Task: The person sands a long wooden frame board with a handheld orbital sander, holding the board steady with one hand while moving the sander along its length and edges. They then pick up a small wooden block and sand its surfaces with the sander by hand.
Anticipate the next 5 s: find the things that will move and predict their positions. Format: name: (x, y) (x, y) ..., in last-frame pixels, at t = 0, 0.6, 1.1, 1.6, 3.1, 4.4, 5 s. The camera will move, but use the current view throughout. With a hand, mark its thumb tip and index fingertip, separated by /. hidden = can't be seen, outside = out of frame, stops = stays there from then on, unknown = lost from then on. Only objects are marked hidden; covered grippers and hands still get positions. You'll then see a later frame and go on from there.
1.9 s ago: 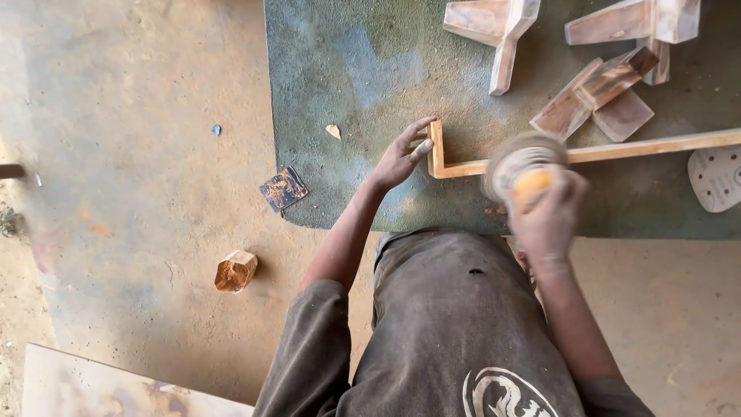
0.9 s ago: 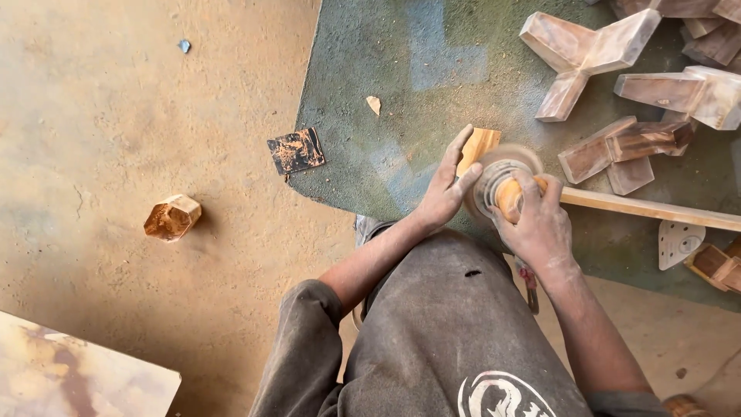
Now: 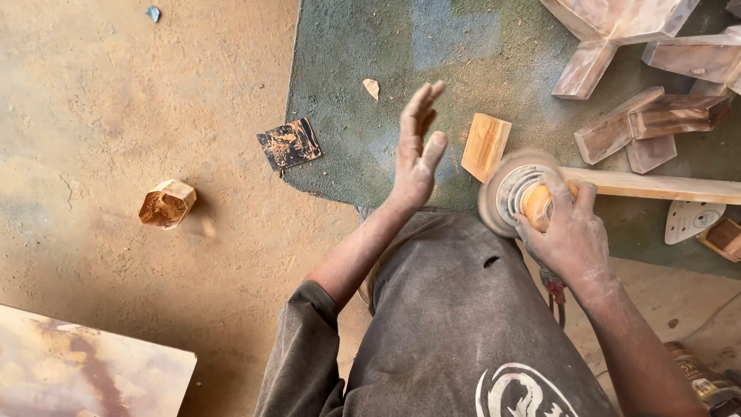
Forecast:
orbital sander with orange top: (528, 197) (517, 161) (567, 207) (545, 200) (657, 197) (709, 211) (641, 198)
left hand: (442, 132)/(422, 84) (391, 121)/(374, 81) (447, 155)/(434, 108) (606, 286)/(619, 220) (699, 245)/(710, 216) (673, 272)/(722, 252) (479, 175)/(495, 152)
right hand: (517, 222)/(547, 172) (504, 188)/(539, 141) (548, 220)/(605, 187) (535, 211)/(565, 175) (632, 208)/(652, 195) (674, 230)/(737, 206) (627, 222)/(672, 191)

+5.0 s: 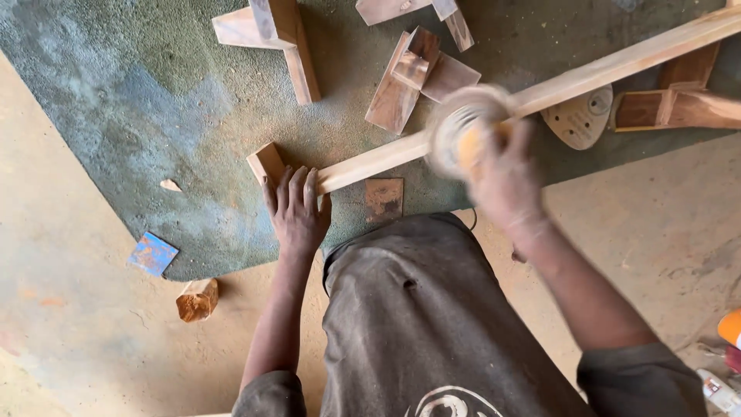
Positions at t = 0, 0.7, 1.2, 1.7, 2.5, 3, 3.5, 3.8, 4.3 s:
orbital sander with orange top: (471, 134) (555, 96) (453, 157) (653, 69) (451, 123) (677, 82) (589, 91) (473, 123) (429, 152)
long wooden frame board with short end pieces: (498, 111) (492, 110) (441, 136) (441, 135) (430, 146) (437, 140) (439, 137) stops
left hand: (322, 191)/(312, 169) (329, 181)/(316, 171) (278, 208)/(273, 201) (285, 197)/(280, 195) (282, 189)/(279, 184) (285, 190)/(279, 182) (290, 181)/(281, 178) (293, 176)/(285, 173) (287, 176)/(277, 170)
right hand: (478, 163)/(490, 113) (546, 108)/(601, 60) (463, 163)/(481, 140) (627, 77)/(708, 41) (437, 145)/(485, 101) (647, 86)/(739, 61) (566, 97)/(643, 60) (458, 132)/(504, 95) (437, 168)/(454, 141)

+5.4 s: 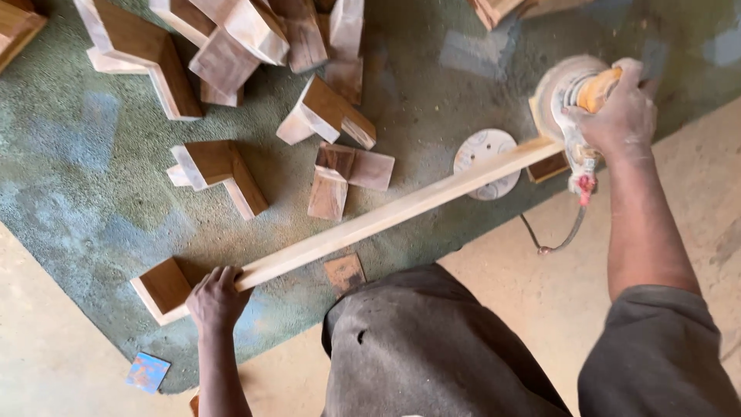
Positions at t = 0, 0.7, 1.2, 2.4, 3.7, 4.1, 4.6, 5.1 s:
orbital sander with orange top: (582, 97) (594, 153) (549, 98) (578, 106) (566, 124) (572, 84) (528, 169) (448, 267)
long wooden frame board with short end pieces: (388, 215) (373, 217) (366, 225) (385, 223) (379, 230) (383, 226) (377, 219) (376, 226)
left hand: (249, 279)/(238, 276) (251, 311)/(237, 307) (305, 268)/(300, 259) (304, 271)/(300, 268) (302, 273)/(299, 268) (307, 269)/(301, 267) (301, 256)/(296, 256) (324, 271)/(314, 249)
right hand: (566, 111)/(622, 66) (575, 169)/(638, 140) (539, 115)/(583, 67) (571, 123)/(616, 70) (554, 144)/(600, 94) (562, 106)/(609, 57) (515, 184)/(558, 144) (437, 280)/(473, 249)

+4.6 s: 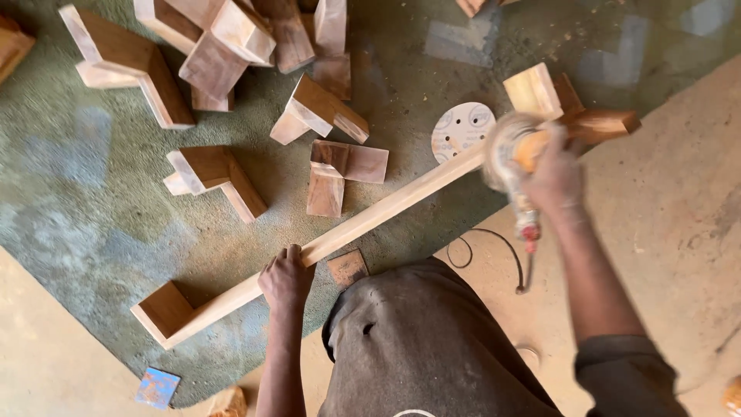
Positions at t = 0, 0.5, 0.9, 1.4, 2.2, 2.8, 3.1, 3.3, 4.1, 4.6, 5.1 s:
orbital sander with orange top: (521, 152) (450, 254) (462, 264) (465, 243) (471, 249) (467, 276) (451, 242) (428, 207) (506, 132) (526, 172) (518, 148)
long wooden frame board with short end pieces: (376, 215) (376, 222) (396, 221) (383, 232) (389, 225) (331, 241) (321, 237) (320, 237) (332, 236) stops
left hand: (303, 258)/(299, 259) (327, 272)/(316, 250) (321, 289)/(298, 258) (327, 285)/(301, 248) (310, 256)/(306, 242) (252, 299)/(250, 294) (253, 292)/(251, 285) (266, 278)/(266, 273) stops
right hand: (509, 168)/(548, 125) (441, 268)/(474, 234) (458, 276)/(493, 248) (462, 259)/(490, 238) (466, 262)/(500, 239) (457, 292)/(501, 268) (442, 255)/(480, 222) (422, 226)/(448, 184) (494, 148)/(542, 111) (516, 177)/(567, 147) (507, 159)/(554, 125)

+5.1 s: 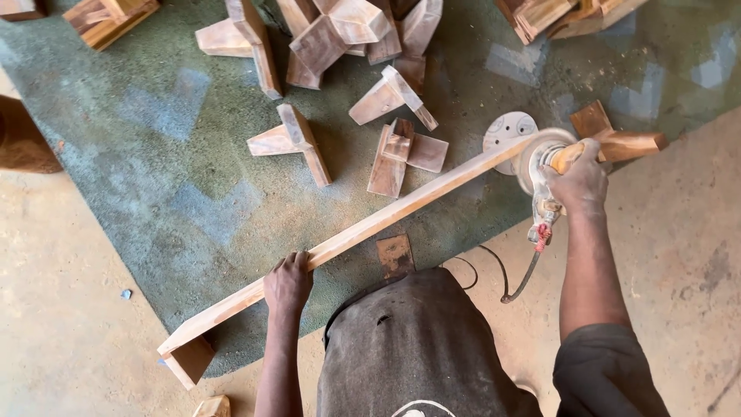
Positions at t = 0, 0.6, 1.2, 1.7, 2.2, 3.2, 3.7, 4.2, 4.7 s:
orbital sander with orange top: (553, 162) (451, 174) (554, 161) (549, 154) (519, 147) (516, 145) (375, 223) (496, 157) (399, 217)
long wooden frame board with short end pieces: (365, 228) (359, 231) (367, 227) (366, 226) (364, 227) (363, 225) (371, 221) stops
left hand: (304, 263)/(303, 263) (300, 264)/(300, 262) (301, 266)/(302, 263) (302, 264)/(300, 261) (301, 262)/(301, 261) (302, 264)/(301, 260) (303, 259)/(303, 259) (314, 257)/(313, 251) (318, 251)/(317, 248)
right hand: (544, 171)/(588, 144) (446, 186)/(470, 150) (538, 169)/(588, 144) (536, 159)/(584, 137) (505, 158)/(548, 126) (501, 159)/(541, 121) (379, 239)/(384, 207) (485, 166)/(523, 131) (420, 224)/(419, 184)

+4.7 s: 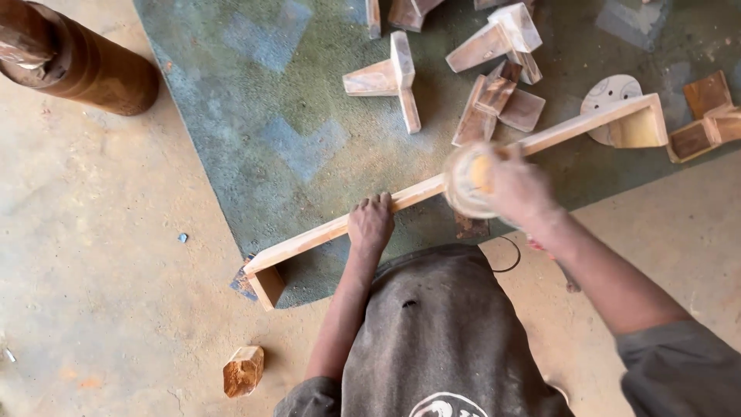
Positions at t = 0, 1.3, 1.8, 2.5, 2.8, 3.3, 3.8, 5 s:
orbital sander with orange top: (477, 178) (578, 149) (521, 156) (444, 171) (457, 184) (531, 140) (465, 169) (433, 187)
long wooden frame board with short end pieces: (446, 182) (467, 174) (489, 159) (485, 159) (488, 158) (489, 160) (493, 157) (461, 170)
left hand: (385, 207)/(383, 203) (315, 253)/(313, 245) (330, 239)/(312, 215) (338, 235)/(310, 212) (340, 232)/(313, 214) (340, 238)/(315, 219) (342, 236)/(315, 213) (510, 190)/(470, 150)
right hand: (498, 187)/(503, 145) (567, 164)/(609, 114) (522, 174)/(551, 123) (452, 183)/(459, 134) (466, 202)/(480, 156) (526, 162)/(555, 112) (467, 188)/(478, 136) (443, 178)/(435, 150)

